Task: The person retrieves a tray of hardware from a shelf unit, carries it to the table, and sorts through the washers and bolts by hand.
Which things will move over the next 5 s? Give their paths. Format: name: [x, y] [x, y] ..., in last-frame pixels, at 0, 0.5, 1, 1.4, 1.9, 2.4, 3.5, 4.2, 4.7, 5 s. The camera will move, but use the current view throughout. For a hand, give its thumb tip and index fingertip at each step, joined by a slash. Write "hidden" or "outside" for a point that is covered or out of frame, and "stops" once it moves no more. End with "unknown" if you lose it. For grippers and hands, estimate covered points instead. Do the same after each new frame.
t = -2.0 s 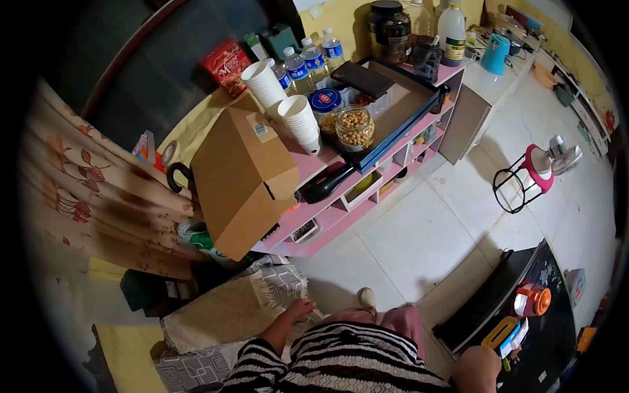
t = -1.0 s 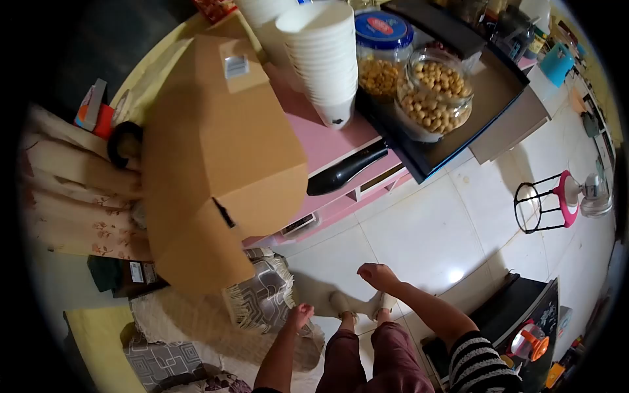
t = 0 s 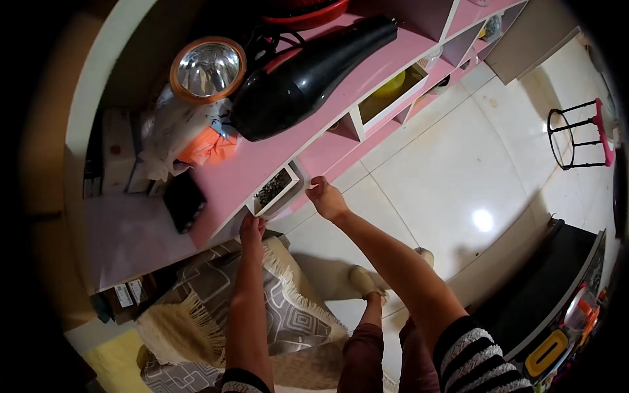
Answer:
white tray of washers and nuts: [273, 189] [284, 188] [294, 188] [307, 201] [360, 280] [439, 360] hidden hidden hidden hidden
clear plastic tub: [286, 199] [305, 205] [317, 208] [340, 228] [399, 299] [448, 380] hidden hidden hidden hidden
left hand: [255, 214]/[256, 208] [282, 218]/[282, 221] [270, 205]/[271, 199] [292, 228]/[287, 222] [336, 300]/[331, 284] [380, 370]/[377, 344] unknown
right hand: [307, 192]/[313, 183] [325, 185]/[330, 183] [335, 186]/[343, 179] [361, 209]/[361, 188] [422, 286]/[423, 263] [479, 361]/[488, 338] unknown

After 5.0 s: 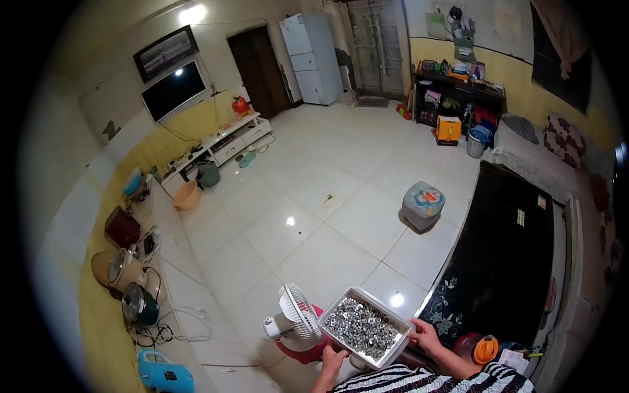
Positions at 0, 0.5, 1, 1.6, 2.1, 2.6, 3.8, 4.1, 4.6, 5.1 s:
white tray of washers and nuts: [363, 328] [350, 299] [377, 242] [416, 199] [432, 175] [465, 181] [488, 203] stops
clear plastic tub: [396, 349] [383, 322] [406, 267] [430, 229] [433, 202] [459, 203] [486, 210] [489, 205] stops
left hand: [349, 349]/[344, 341] [336, 322]/[332, 314] [367, 263]/[360, 255] [401, 209]/[398, 203] [417, 175]/[418, 171] [451, 178]/[452, 175] [475, 199]/[477, 200] [481, 196]/[482, 197] [481, 181]/[481, 184] [483, 184]/[483, 185]
right hand: [407, 336]/[407, 323] [394, 306]/[393, 294] [415, 248]/[413, 239] [441, 216]/[443, 211] [445, 199]/[451, 195] [469, 204]/[477, 202] [491, 222]/[496, 224] [493, 219]/[498, 222] [487, 210]/[489, 219] [483, 214]/[488, 220]

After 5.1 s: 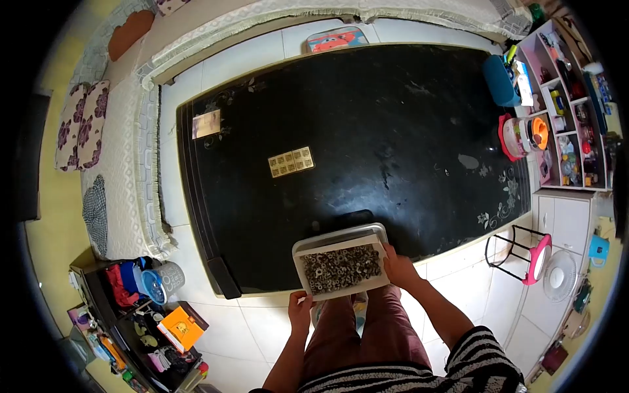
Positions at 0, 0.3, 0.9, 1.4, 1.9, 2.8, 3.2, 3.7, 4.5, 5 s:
white tray of washers and nuts: [340, 267] [345, 268] [423, 265] [449, 233] [445, 222] [471, 212] stops
clear plastic tub: [340, 255] [340, 255] [340, 255] [340, 255] [340, 255] [361, 255] [391, 247] [391, 247] [337, 259] [336, 259]
clear plastic lid: [339, 235] [339, 235] [339, 235] [339, 235] [339, 235] [345, 256] [341, 268] [404, 236] [471, 199] [471, 199]
left hand: [309, 296]/[306, 292] [310, 287]/[303, 288] [369, 288]/[363, 289] [400, 257]/[395, 251] [402, 253]/[392, 242] [303, 262]/[289, 253] [303, 272]/[294, 264] [370, 245]/[364, 227] [303, 267]/[287, 256] [310, 275]/[301, 262]
right hand: [384, 261]/[386, 245] [381, 258]/[384, 241] [442, 264]/[446, 250] [463, 240]/[466, 230] [454, 226]/[457, 221] [380, 274]/[391, 253] [389, 280]/[396, 261] [449, 256]/[451, 242] [471, 245]/[475, 242] [412, 265]/[408, 261]

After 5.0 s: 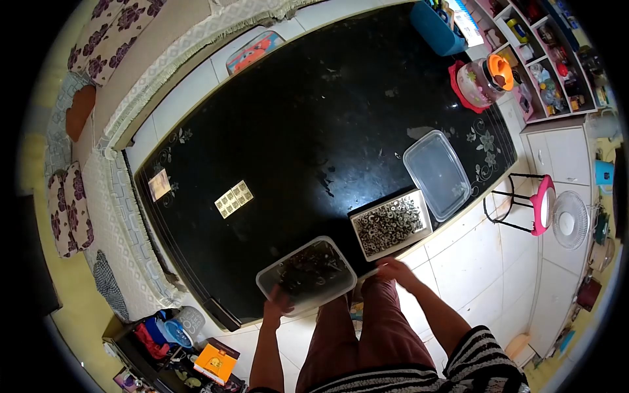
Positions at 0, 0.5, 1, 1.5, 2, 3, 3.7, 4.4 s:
white tray of washers and nuts: [391, 225] [391, 225] [391, 225] [397, 223] [362, 238] [330, 258] stops
clear plastic tub: [307, 276] [320, 209] [337, 177] [337, 177] [337, 177] [338, 178] [289, 212] [289, 210]
left hand: [286, 298]/[277, 287] [290, 247]/[278, 230] [328, 233]/[317, 219] [364, 247]/[356, 249] [328, 266]/[323, 271] [297, 221]/[285, 207] [261, 255]/[252, 244] [304, 279]/[299, 275]
right hand: [382, 267]/[379, 263] [371, 211]/[372, 198] [416, 202]/[420, 191] [427, 217]/[427, 213] [397, 232]/[391, 224] [387, 183]/[385, 177] [336, 218]/[336, 209] [367, 245]/[368, 240]

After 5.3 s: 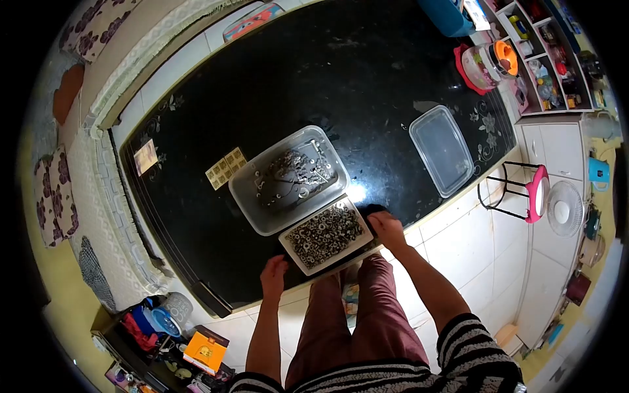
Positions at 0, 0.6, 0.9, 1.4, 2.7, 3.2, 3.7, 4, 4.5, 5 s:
left hand: [284, 263]/[282, 257] [322, 331]/[319, 328] [326, 371]/[327, 370] [354, 312]/[358, 296] [348, 284]/[357, 276] [382, 308]/[391, 307] [414, 371]/[422, 367] [421, 370]/[429, 366] [420, 372]/[427, 371] [323, 325]/[321, 323]
right hand: [371, 219]/[372, 214] [399, 314]/[397, 309] [411, 345]/[411, 343] [398, 300]/[383, 291] [384, 290]/[371, 288] [391, 276]/[391, 266] [391, 277]/[390, 271] [391, 280]/[393, 270] [388, 286]/[390, 279] [378, 291]/[377, 286]

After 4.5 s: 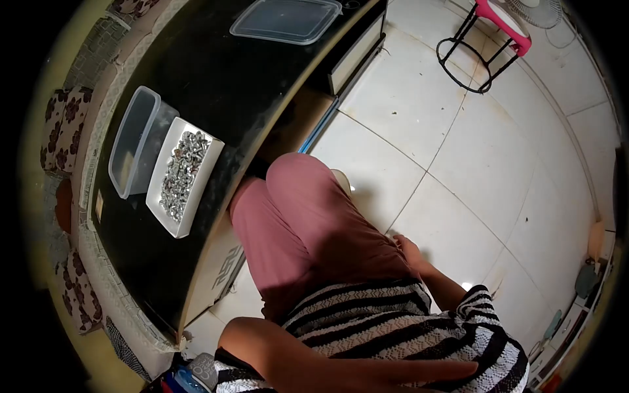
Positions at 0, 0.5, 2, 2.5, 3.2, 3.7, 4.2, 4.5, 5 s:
clear plastic tub: [140, 141] [140, 141] [140, 141] [140, 141] [140, 141] [140, 141] [134, 143] [139, 152] [123, 159]
left hand: outside [168, 296]/[180, 300] [300, 264]/[297, 261] [189, 257]/[184, 250] [167, 231]/[151, 216] [168, 231]/[155, 219] [130, 195]/[126, 195] [138, 210]/[133, 208] [159, 207]/[153, 200]
right hand: [394, 247]/[394, 237] [383, 262]/[381, 256] [373, 209]/[372, 207] [273, 116]/[271, 114] [200, 135]/[198, 128] [204, 133]/[198, 124] [159, 115]/[154, 107] [172, 125]/[168, 117] [176, 171]/[167, 164]

